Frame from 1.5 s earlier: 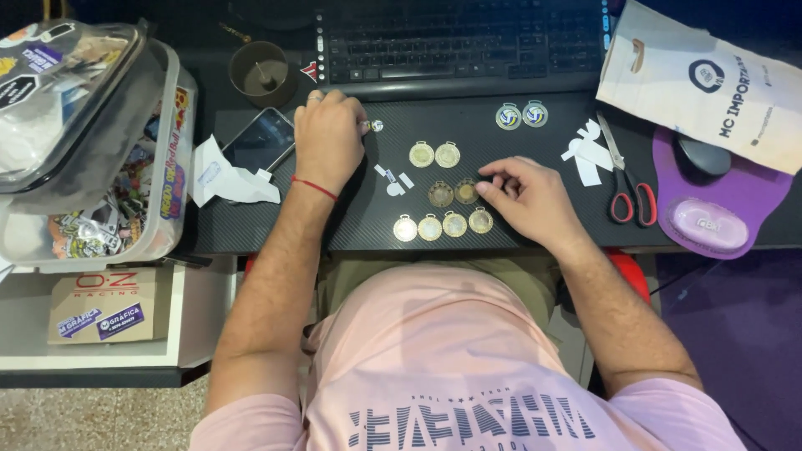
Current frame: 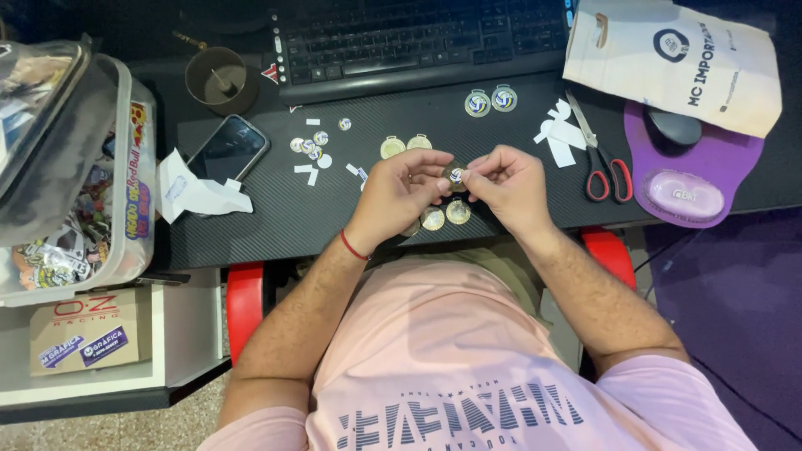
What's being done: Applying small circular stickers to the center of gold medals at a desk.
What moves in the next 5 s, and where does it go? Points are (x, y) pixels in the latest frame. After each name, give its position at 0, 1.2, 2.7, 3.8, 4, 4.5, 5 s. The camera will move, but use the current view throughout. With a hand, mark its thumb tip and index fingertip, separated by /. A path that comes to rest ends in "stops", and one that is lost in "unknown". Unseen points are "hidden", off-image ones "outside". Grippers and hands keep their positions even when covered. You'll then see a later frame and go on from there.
round volleyball sticker: (456, 175) (451, 175) hidden hidden hidden hidden (439, 178)
left hand: (447, 186)/(449, 158) (443, 182)/(443, 162) (449, 189)/(458, 168) (448, 189)/(459, 165) (446, 187)/(459, 165) (451, 180)/(456, 177) (433, 184)/(432, 172)
right hand: (464, 176)/(474, 175) (459, 177)/(471, 167) (457, 174)/(456, 169) stops

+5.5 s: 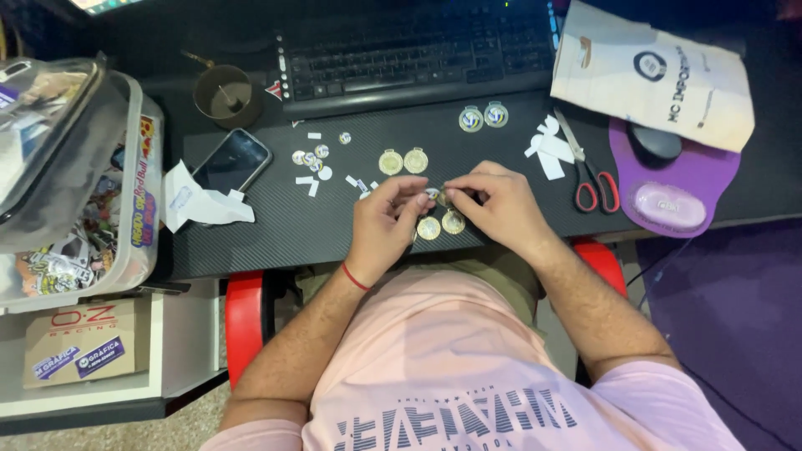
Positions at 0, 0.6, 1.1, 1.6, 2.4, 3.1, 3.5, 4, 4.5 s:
round volleyball sticker: (431, 193) (437, 200) (440, 200) (432, 182) (420, 176) stops
red and black scissors: (584, 167) (584, 167) (584, 167) (584, 167) (547, 204) (446, 205) (448, 205) (449, 205) (569, 159)
left hand: (420, 196)/(424, 181) (431, 201)/(428, 183) (435, 201)/(436, 199) (423, 186)/(425, 184) (414, 181)/(419, 181) (413, 180)/(417, 182) (413, 180)/(417, 182) (411, 179)/(417, 180) (414, 183)/(416, 170)
right hand: (454, 192)/(448, 186) (440, 211)/(438, 201) (441, 209)/(442, 200) (548, 176)/(559, 163) (565, 223)/(572, 175) (472, 235)/(469, 212) (471, 236)/(469, 213) (470, 234)/(467, 213) (598, 185)/(593, 164)

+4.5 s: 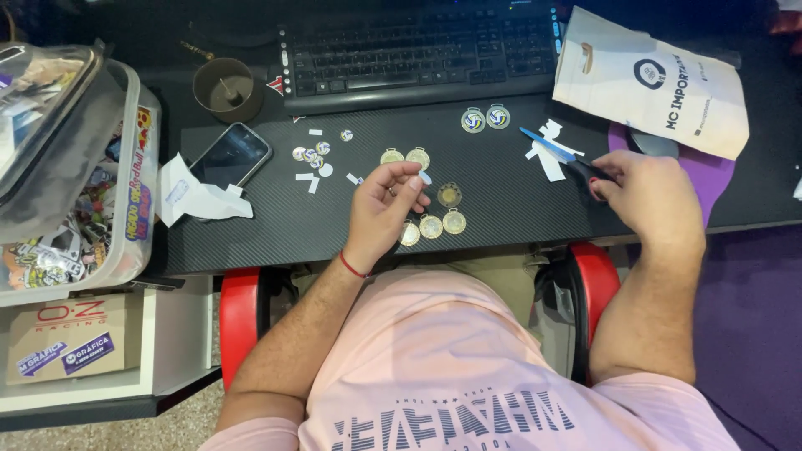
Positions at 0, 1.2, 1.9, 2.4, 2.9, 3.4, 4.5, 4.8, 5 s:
dark bronze medal: (449, 195) (449, 195) (451, 191) (462, 197) (466, 204) stops
round volleyball sticker: (424, 178) (456, 207) (488, 178) (476, 195) (466, 207) stops
left hand: (418, 182)/(420, 169) (450, 203)/(452, 203) (448, 200)/(444, 182) (454, 198)/(455, 185) (458, 210)/(462, 193) (454, 209)/(454, 186) stops
right hand: (599, 188)/(595, 169) (461, 216)/(462, 215) (492, 178)/(495, 181) (479, 192)/(481, 193) (474, 207)/(478, 205) (475, 209)/(482, 186) (475, 213)/(475, 199) stops

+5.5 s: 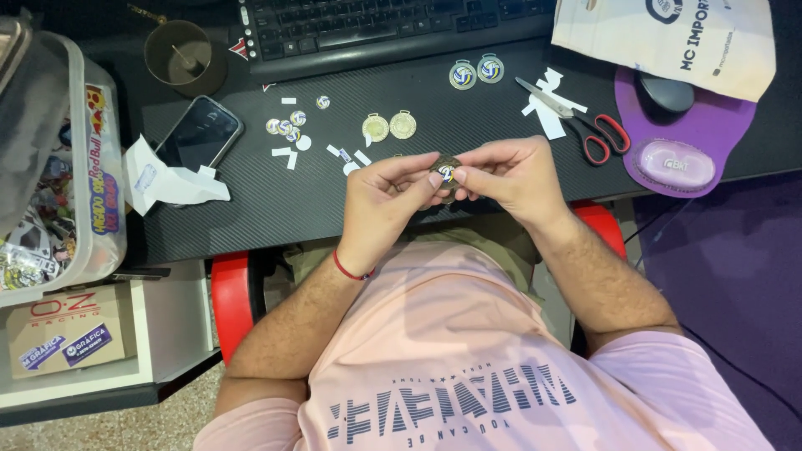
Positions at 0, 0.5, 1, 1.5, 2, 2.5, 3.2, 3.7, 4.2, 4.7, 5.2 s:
dark bronze medal: (446, 170) (446, 171) (446, 171) (446, 171) (445, 171) (447, 172) (451, 177) (451, 184) (448, 190) (454, 157) (450, 157)
round volleyball sticker: (446, 173) (445, 172) (445, 173) (446, 173) (445, 174) (446, 174) (448, 181) (450, 185) (448, 192) (453, 157) (452, 161)
left hand: (439, 177)/(437, 155) (436, 176)/(437, 155) (437, 178)/(438, 157) (437, 177)/(438, 156) (437, 176)/(438, 155) (438, 178)/(437, 155) (442, 182)/(442, 161) (440, 182)/(453, 160) (436, 185)/(443, 146) (443, 169)/(445, 151) (448, 173)/(447, 170)
right hand: (454, 176)/(456, 159) (453, 177)/(457, 160) (453, 177)/(457, 159) (453, 177)/(455, 160) (453, 178)/(456, 161) (452, 178)/(455, 161) (450, 176)/(454, 170) (456, 180)/(452, 173) (455, 196)/(450, 186) (452, 163)/(457, 152) (456, 162)/(463, 154)

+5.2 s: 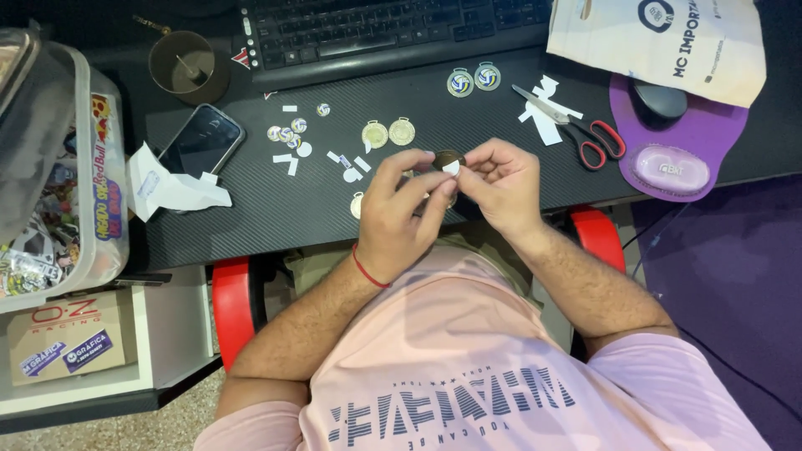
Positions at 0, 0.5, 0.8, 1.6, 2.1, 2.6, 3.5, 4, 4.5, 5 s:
dark bronze medal: (449, 163) (438, 171) (440, 171) (439, 168) (436, 178) (443, 173) (432, 188) (428, 190) (449, 162) (446, 165)
round volleyball sticker: (451, 167) (439, 172) (447, 171) (439, 168) (436, 179) (443, 172) hidden hidden hidden hidden
left hand: (447, 179)/(446, 176) (439, 171)/(425, 158) (439, 170)/(432, 148) (428, 167)/(423, 139) (430, 176)/(434, 163) (432, 186)/(434, 174) (431, 200)/(428, 197) (429, 219)/(432, 213) (404, 213)/(401, 211) (309, 168)/(308, 165)
right hand: (455, 168)/(462, 160) (443, 179)/(445, 170) (446, 178)/(447, 168) (446, 175)/(445, 163) (444, 182)/(441, 163) (455, 169)/(450, 149) (437, 182)/(431, 166) (441, 201)/(434, 174) (459, 156)/(452, 146) (458, 159)/(453, 149)

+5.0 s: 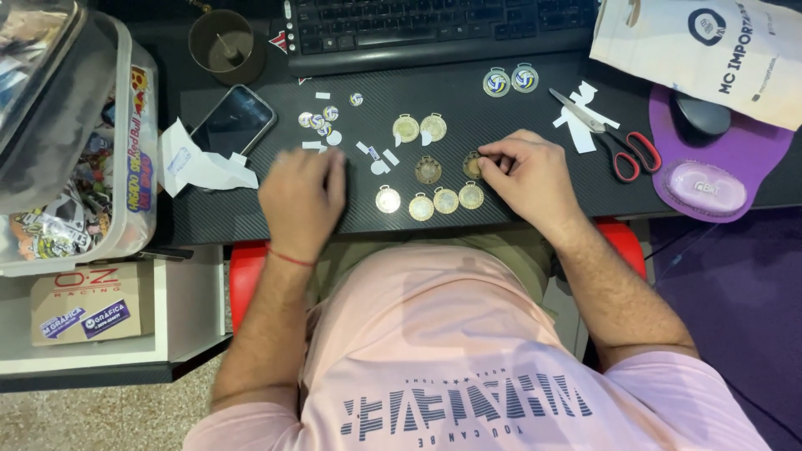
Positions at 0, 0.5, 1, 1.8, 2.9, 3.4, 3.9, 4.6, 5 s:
small rectangular label sticker: (322, 95) (322, 95) (322, 95) hidden (436, 210) hidden hidden hidden hidden
left hand: (337, 157)/(335, 154) (341, 123)/(326, 88) (322, 105)/(319, 89) (272, 109)/(297, 103) (426, 214)/(433, 204) (449, 200)/(458, 198) (453, 207)/(458, 201) (456, 213)/(461, 207) (452, 208)/(459, 203)
right hand: (485, 160)/(482, 150) (484, 160)/(481, 150) (478, 160)/(476, 151) (478, 159)/(476, 151) (448, 213)/(437, 206) (456, 202)/(452, 201) stops

